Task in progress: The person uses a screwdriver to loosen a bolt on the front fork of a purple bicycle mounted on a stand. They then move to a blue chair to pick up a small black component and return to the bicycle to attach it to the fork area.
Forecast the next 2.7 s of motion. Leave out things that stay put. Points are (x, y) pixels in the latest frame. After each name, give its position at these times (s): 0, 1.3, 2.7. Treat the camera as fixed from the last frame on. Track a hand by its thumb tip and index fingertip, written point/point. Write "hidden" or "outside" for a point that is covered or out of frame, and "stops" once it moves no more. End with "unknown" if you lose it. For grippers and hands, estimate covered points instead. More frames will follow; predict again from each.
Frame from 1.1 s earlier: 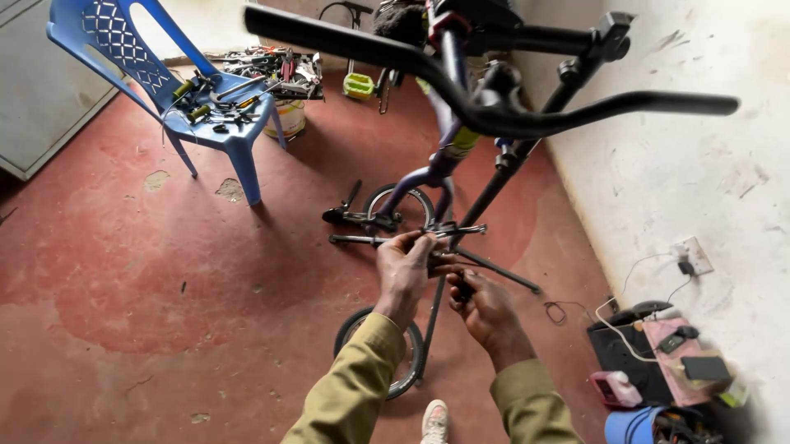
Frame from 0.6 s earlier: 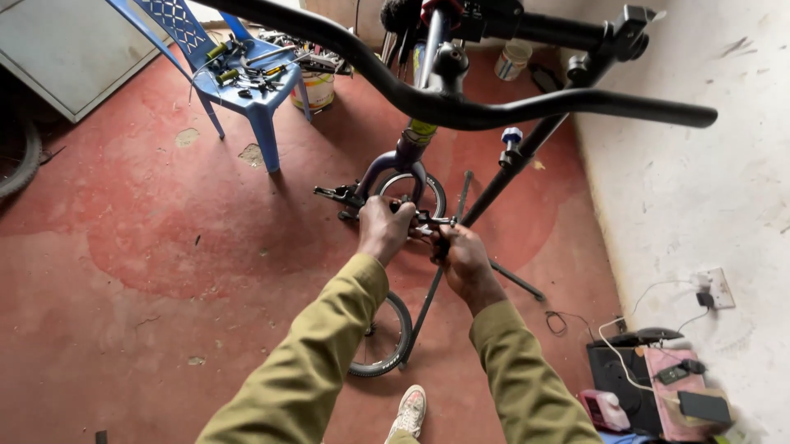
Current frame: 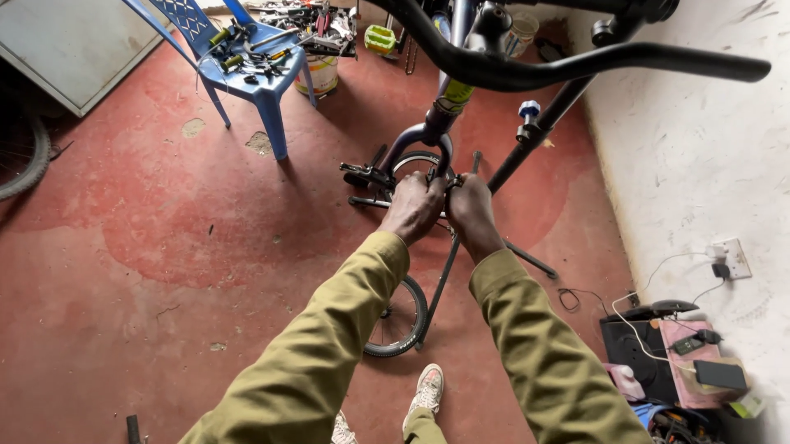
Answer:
small black brake arm: (449, 184) (462, 215) (438, 197)
black-handled screwdriver: hidden (481, 225) (447, 219)
left hand: (440, 182)/(436, 193) (464, 163)/(433, 196) (428, 172)/(423, 195)
right hand: (463, 178)/(457, 184) (487, 203)/(469, 193) (444, 198)/(442, 195)

